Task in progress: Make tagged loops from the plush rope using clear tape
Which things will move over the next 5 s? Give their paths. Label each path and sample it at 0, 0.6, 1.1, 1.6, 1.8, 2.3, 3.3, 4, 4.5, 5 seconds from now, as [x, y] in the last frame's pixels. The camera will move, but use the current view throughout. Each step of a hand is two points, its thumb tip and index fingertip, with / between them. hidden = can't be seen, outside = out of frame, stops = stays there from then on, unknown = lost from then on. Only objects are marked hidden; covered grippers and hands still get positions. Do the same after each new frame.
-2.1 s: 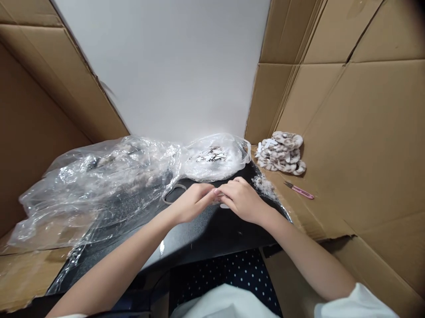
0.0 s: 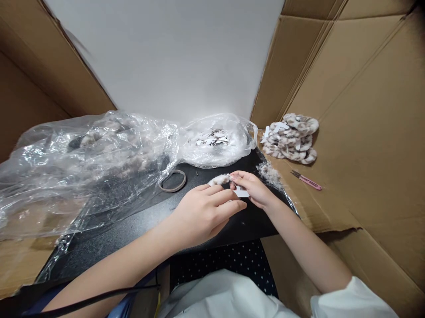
tagged plush loop: [222, 186] [222, 194] [223, 190] [221, 190] [241, 173] [268, 155] [312, 127] stops
roll of clear tape: [172, 181] [172, 181] [172, 181] [172, 181] [172, 181] [181, 175] [171, 181] [162, 179] [153, 173] [147, 170]
left hand: [229, 209]/[244, 208] [215, 178]/[214, 180] [216, 188]/[216, 184] [215, 188]/[213, 185] [213, 187]/[213, 177] [191, 175]/[193, 173] [173, 187]/[179, 181] [164, 184]/[164, 182] [153, 176]/[151, 174] [137, 170]/[141, 168]
right hand: [229, 176]/[229, 179] [236, 177]/[231, 178] [229, 188]/[228, 183] [227, 190]/[225, 189] [246, 162]/[244, 161] unknown

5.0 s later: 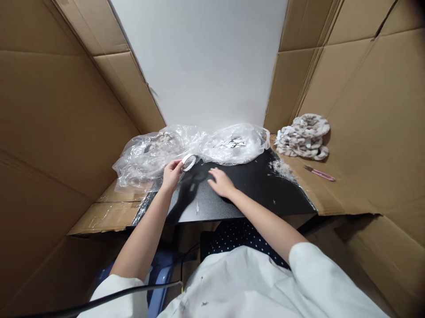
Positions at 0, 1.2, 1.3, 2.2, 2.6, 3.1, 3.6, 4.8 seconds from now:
left hand: [184, 161]/[184, 162] [186, 162]/[186, 161] [184, 160]/[185, 159] [184, 165]/[185, 164] [183, 166]/[183, 165] [185, 167]/[185, 164] [185, 167]/[185, 164] [176, 166]/[177, 165]
right hand: [211, 178]/[209, 170] [229, 185]/[233, 171] [244, 183]/[247, 170] [268, 191]/[264, 176] [244, 189]/[243, 175] [285, 224]/[284, 226] [303, 211]/[305, 216] [183, 183]/[185, 172]

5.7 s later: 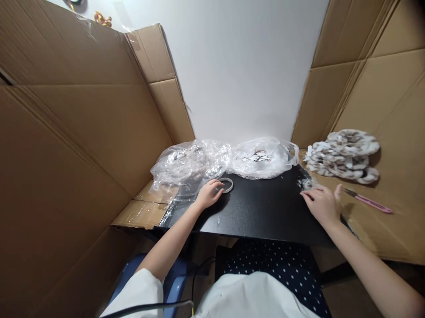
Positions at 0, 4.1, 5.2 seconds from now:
large clear plastic bag: [188, 166] [177, 131] [181, 132]
bunch of plush ropes: hidden [167, 146] [191, 189]
left hand: [222, 190]/[224, 188] [157, 137]/[164, 129] [197, 195]/[194, 189]
right hand: [306, 192]/[302, 192] [195, 148]/[192, 139] unknown

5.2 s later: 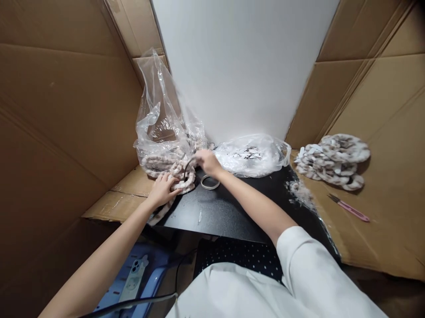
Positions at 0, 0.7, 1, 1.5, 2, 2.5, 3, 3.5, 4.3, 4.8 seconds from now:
plush rope strand: hidden [243, 153] [231, 169] [232, 178] [233, 181] [239, 189] [245, 163] [241, 180] [231, 181] [230, 181]
left hand: [181, 189]/[179, 182] [234, 170]/[234, 158] [242, 159]/[241, 168] [243, 175]/[243, 176] [223, 153]/[224, 161] [239, 189]/[242, 182] [216, 164]/[210, 170] [238, 181]/[241, 167] [242, 181]/[238, 188] [241, 180]/[237, 186]

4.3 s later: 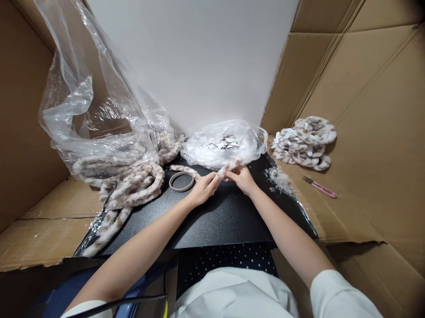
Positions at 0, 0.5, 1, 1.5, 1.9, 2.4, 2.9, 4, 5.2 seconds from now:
plush rope strand: [207, 179] [206, 180] [208, 180] [207, 181] [207, 181] [206, 182] [205, 185] [205, 185] [207, 188]
right hand: [221, 172]/[224, 171] [224, 168]/[225, 170] [226, 168]/[227, 170] [226, 168]/[227, 166] [225, 168]/[224, 170] [218, 176]/[221, 170] [217, 181]/[217, 173] [221, 179]/[218, 175] [220, 176]/[219, 177]

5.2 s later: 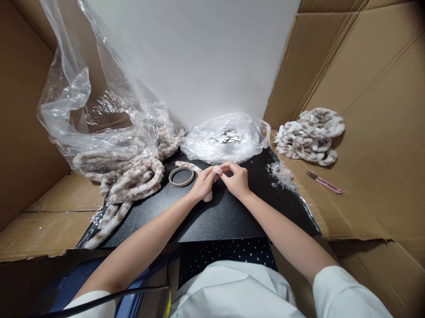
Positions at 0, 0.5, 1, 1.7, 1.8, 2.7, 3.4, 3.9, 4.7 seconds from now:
plush rope strand: [207, 183] [208, 183] [208, 183] [202, 177] [201, 177] [203, 177] [206, 162] [144, 138] [215, 166]
left hand: [219, 167]/[218, 177] [217, 167]/[216, 173] [218, 169]/[218, 177] [206, 159]/[208, 167] [204, 159]/[206, 167] [208, 162]/[210, 170] [209, 150]/[212, 159] [28, 55]/[65, 100] [222, 171]/[220, 170]
right hand: [220, 171]/[219, 171] [221, 170]/[220, 168] [221, 166]/[221, 166] [214, 183]/[215, 179] [218, 184]/[218, 184] [283, 160]/[280, 159] [202, 159]/[197, 166] [207, 166]/[207, 176] [216, 173]/[215, 164]

